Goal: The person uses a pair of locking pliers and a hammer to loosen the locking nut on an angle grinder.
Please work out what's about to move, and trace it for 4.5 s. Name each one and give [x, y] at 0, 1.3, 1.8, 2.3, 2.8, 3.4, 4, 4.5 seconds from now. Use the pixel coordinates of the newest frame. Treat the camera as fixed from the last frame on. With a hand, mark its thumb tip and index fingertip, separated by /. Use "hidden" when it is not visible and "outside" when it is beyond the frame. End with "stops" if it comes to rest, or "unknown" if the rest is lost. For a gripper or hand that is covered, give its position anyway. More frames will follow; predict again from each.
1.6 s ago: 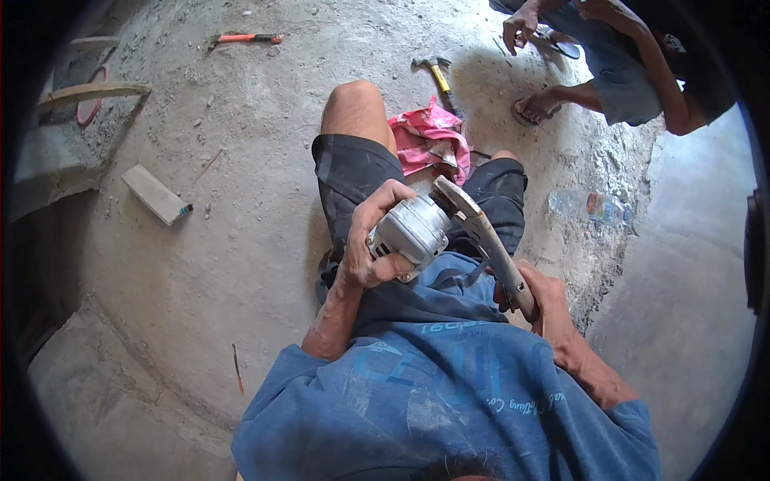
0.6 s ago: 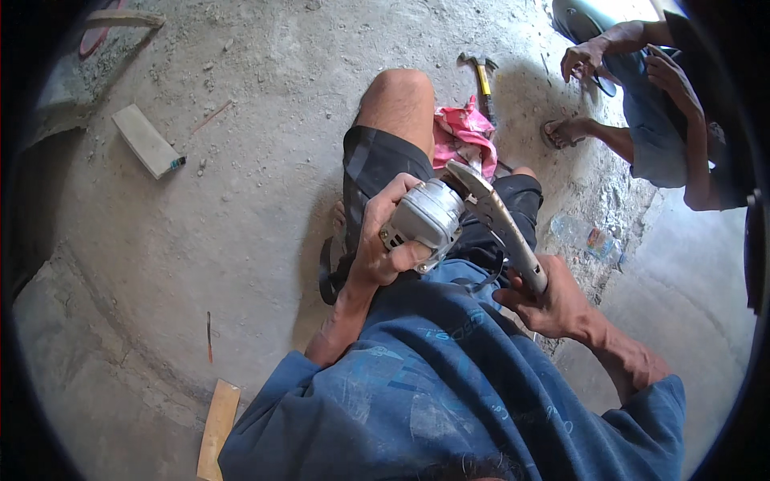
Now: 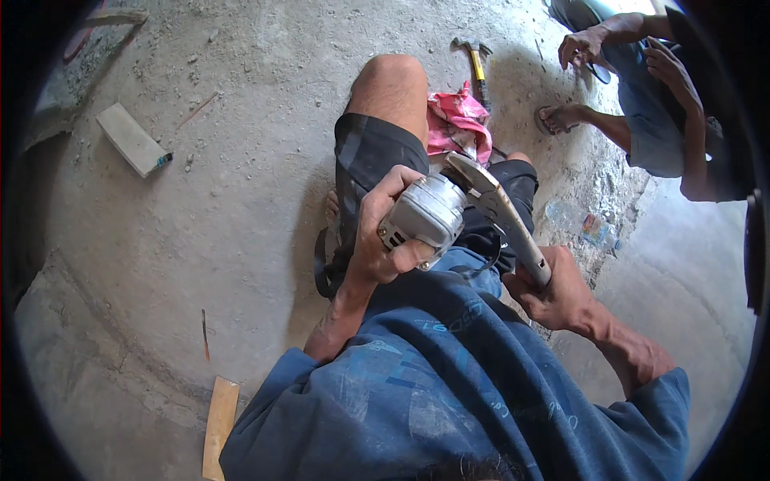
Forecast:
teal and silver angle grinder: [425, 220] [389, 227] [384, 246] [365, 280] [464, 407] [429, 344] [417, 307] [409, 325]
metal locking pliers: [498, 214] [454, 207] [446, 218] [475, 227] [540, 297] [482, 285] [508, 282] [479, 278]
left hand: [430, 247]/[431, 191] [393, 249]/[395, 201] [392, 276]/[389, 206] [377, 323]/[394, 218] [446, 474]/[479, 337] [449, 390]/[420, 270] [393, 366]/[430, 267] [416, 367]/[418, 288]
right hand: [514, 284]/[533, 284] [502, 264]/[518, 260] [504, 267]/[508, 258] [548, 321]/[565, 312] [549, 395]/[569, 386] [509, 350]/[523, 342] [531, 362]/[548, 354] [516, 348]/[530, 339]

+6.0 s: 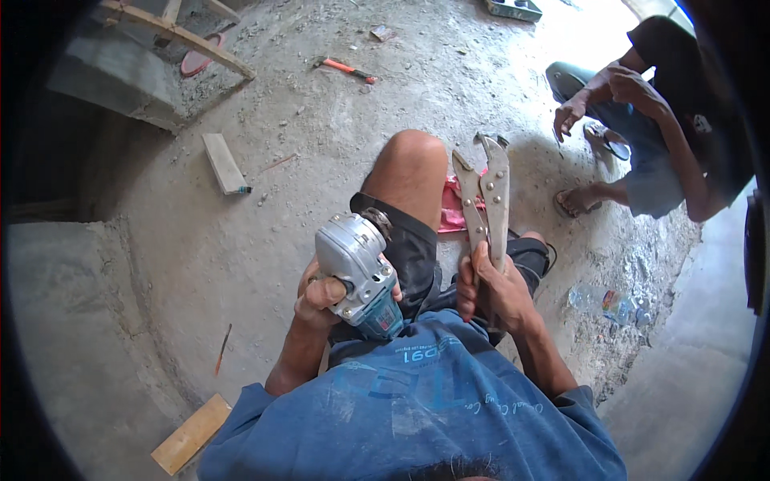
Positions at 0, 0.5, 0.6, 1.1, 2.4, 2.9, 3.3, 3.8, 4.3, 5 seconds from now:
teal and silver angle grinder: [361, 274] [379, 278] [382, 274] [371, 259] [366, 234] stops
metal locking pliers: [487, 219] [497, 229] [497, 230] [435, 208] [424, 225] [425, 225] [423, 224] [423, 222] stops
left hand: [331, 290]/[378, 243] [338, 280]/[395, 250] [339, 271]/[398, 247] [332, 245]/[389, 226] [339, 191]/[374, 175] [343, 189]/[379, 175] [341, 190]/[377, 176] [340, 188]/[377, 176] [347, 185]/[376, 177] [344, 189]/[388, 180]
right hand: [476, 242]/[469, 280] [495, 239]/[449, 260] [497, 240]/[447, 254] [443, 217]/[414, 249] [478, 259]/[460, 278] [478, 255]/[464, 284] [489, 249]/[464, 282] [500, 235]/[463, 268] [443, 226]/[436, 253] [439, 259]/[417, 257]

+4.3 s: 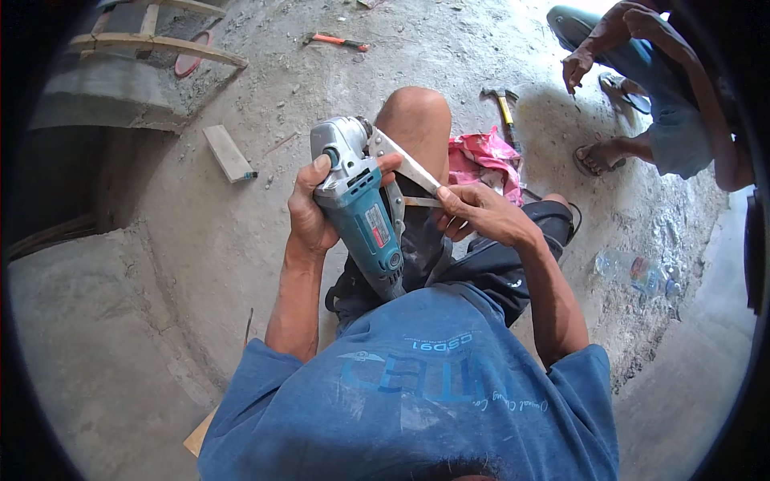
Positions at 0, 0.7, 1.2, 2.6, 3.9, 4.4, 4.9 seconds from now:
teal and silver angle grinder: [356, 202] [351, 203] [342, 231] [355, 243] [346, 242] [341, 244] [340, 248]
metal locking pliers: [411, 183] [417, 181] [473, 168] [465, 222] [455, 226] [449, 235] [446, 237]
left hand: [319, 157]/[363, 143] [316, 161]/[371, 144] [283, 209]/[363, 190] [305, 262]/[379, 198] [323, 262]/[337, 166] [314, 268]/[315, 159] [315, 277]/[307, 170]
right hand: [441, 189]/[440, 219] [440, 226]/[419, 225] [505, 209]/[459, 182] [475, 330]/[478, 253] [481, 342]/[485, 271] [483, 347]/[477, 278] [482, 352]/[473, 254]

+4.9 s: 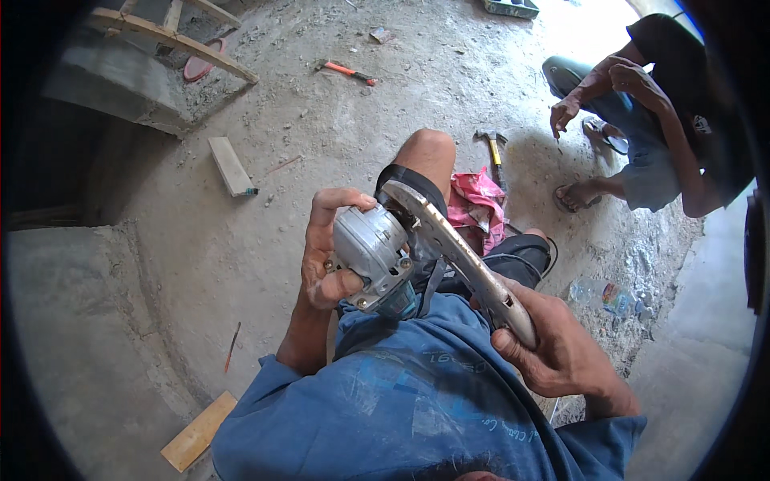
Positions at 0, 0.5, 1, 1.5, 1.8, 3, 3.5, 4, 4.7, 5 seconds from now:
teal and silver angle grinder: [377, 262] [375, 261] [362, 255] [374, 258] [373, 259] [374, 254] [369, 256] [368, 259] [356, 262] [371, 270]
metal locking pliers: [460, 257] [456, 256] [438, 250] [452, 253] [451, 253] [439, 249] [433, 248] [427, 249] [411, 257] [425, 264]
left hand: [358, 284]/[350, 197] [357, 280]/[349, 197] [341, 270]/[340, 191] [356, 275]/[353, 196] [358, 277]/[352, 198] [352, 267]/[350, 189] [337, 264]/[344, 191] [335, 263]/[338, 193] [316, 270]/[327, 193] [344, 286]/[348, 207]
right hand: [487, 341]/[478, 270] [493, 333]/[478, 305] [481, 326]/[461, 283] [502, 340]/[486, 314] [484, 328]/[472, 301] [459, 306]/[448, 277] [465, 320]/[455, 285] [453, 319]/[441, 276] [451, 319]/[429, 275] [455, 331]/[438, 286]

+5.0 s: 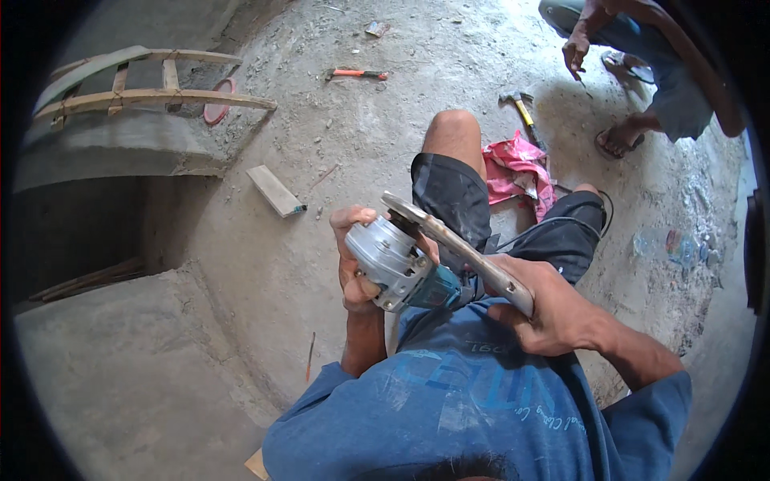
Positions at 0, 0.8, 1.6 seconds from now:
teal and silver angle grinder: [398, 266] [404, 247] [409, 237]
metal locking pliers: [457, 249] [471, 229] [472, 218]
left hand: [372, 286]/[365, 210] [383, 259]/[387, 190] [389, 248]/[390, 179]
right hand: [500, 314]/[475, 269] [495, 294]/[482, 269] [505, 278]/[489, 259]

